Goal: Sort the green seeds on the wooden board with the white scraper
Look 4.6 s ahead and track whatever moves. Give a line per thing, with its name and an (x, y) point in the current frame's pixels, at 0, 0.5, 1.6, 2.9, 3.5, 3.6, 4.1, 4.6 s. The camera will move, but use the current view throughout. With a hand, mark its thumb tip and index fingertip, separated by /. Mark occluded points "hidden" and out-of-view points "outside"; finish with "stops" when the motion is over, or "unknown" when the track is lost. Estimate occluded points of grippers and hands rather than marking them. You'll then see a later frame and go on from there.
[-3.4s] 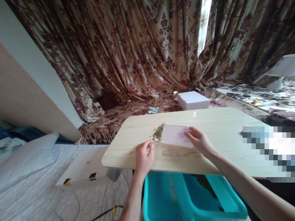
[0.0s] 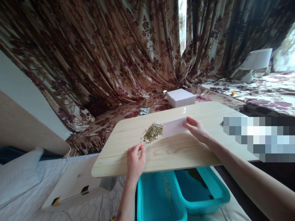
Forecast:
white scraper card: (175, 128) (171, 127) (188, 158) (176, 123) (180, 125) (178, 126) stops
right hand: (183, 125)/(181, 122) (178, 125)/(178, 122) (194, 145)/(193, 145) (182, 119)/(182, 118) (188, 121)/(189, 120) (185, 122)/(186, 121) (184, 123)/(185, 122) (184, 122)/(183, 120)

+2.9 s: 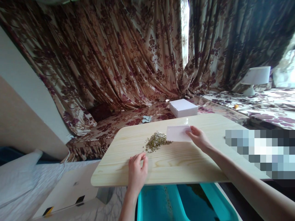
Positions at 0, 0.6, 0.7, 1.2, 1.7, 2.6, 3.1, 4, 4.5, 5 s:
white scraper card: (179, 134) (183, 136) (181, 137) (180, 138) (179, 136) (178, 136) (179, 139) (182, 154) (177, 135) (174, 136)
right hand: (185, 131)/(185, 129) (191, 133)/(192, 132) (188, 134)/(188, 132) (187, 135)/(187, 134) (187, 134)/(185, 131) (185, 134)/(184, 132) (187, 136)/(186, 134) (186, 144)/(185, 144) (185, 134)/(185, 131) (180, 134)/(180, 132)

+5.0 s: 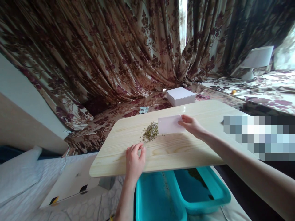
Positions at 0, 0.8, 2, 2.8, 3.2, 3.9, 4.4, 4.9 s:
white scraper card: (171, 125) (177, 140) (183, 122) (180, 123) (181, 124) (183, 124) (183, 125) (180, 125)
right hand: (177, 122)/(177, 119) (182, 131)/(180, 131) (191, 119)/(191, 117) (187, 120)/(187, 118) (188, 120)/(188, 119) (190, 120)/(191, 118) (190, 121)/(190, 118) (187, 121)/(188, 119)

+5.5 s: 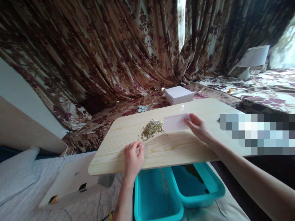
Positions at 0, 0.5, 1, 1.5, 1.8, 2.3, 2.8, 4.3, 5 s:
white scraper card: (177, 123) (177, 123) (169, 123) (167, 125) (169, 129) (183, 150) (189, 127) (176, 123) (177, 124)
right hand: (183, 119)/(184, 117) (183, 120)/(183, 118) (176, 118)/(176, 117) (173, 120)/(172, 119) (175, 122)/(174, 122) (188, 139)/(187, 138) (199, 122)/(197, 121) (183, 120)/(183, 118) (184, 120)/(183, 118)

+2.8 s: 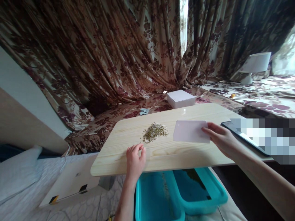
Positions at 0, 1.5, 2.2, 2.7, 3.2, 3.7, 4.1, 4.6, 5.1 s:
white scraper card: (191, 131) (178, 127) (178, 128) (178, 128) (177, 127) (173, 127) (161, 130) (165, 129) (161, 129)
right hand: (200, 127)/(198, 125) (185, 124)/(184, 122) (186, 124)/(184, 122) (186, 124)/(185, 123) (184, 122)/(184, 121) (180, 122)/(180, 121) (168, 124)/(166, 123) (171, 124)/(169, 123) (168, 124)/(165, 122)

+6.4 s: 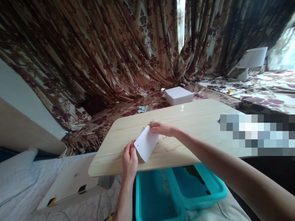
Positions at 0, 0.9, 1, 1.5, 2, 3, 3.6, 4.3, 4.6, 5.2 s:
white scraper card: (147, 143) (162, 142) (163, 138) (185, 127) (192, 142) (191, 144) (184, 126) (177, 131) (175, 130) (179, 135)
left hand: (132, 145)/(135, 141) (136, 144)/(137, 142) (136, 144)/(138, 142) (140, 145)/(142, 143) stops
right hand: (151, 132)/(150, 132) (166, 131)/(165, 132) (170, 128)/(168, 128) (192, 122)/(191, 122) (197, 132)/(196, 132) (194, 131)/(193, 131) (191, 121)/(191, 121) (182, 126)/(184, 128) (182, 125)/(183, 125) (184, 129)/(188, 131)

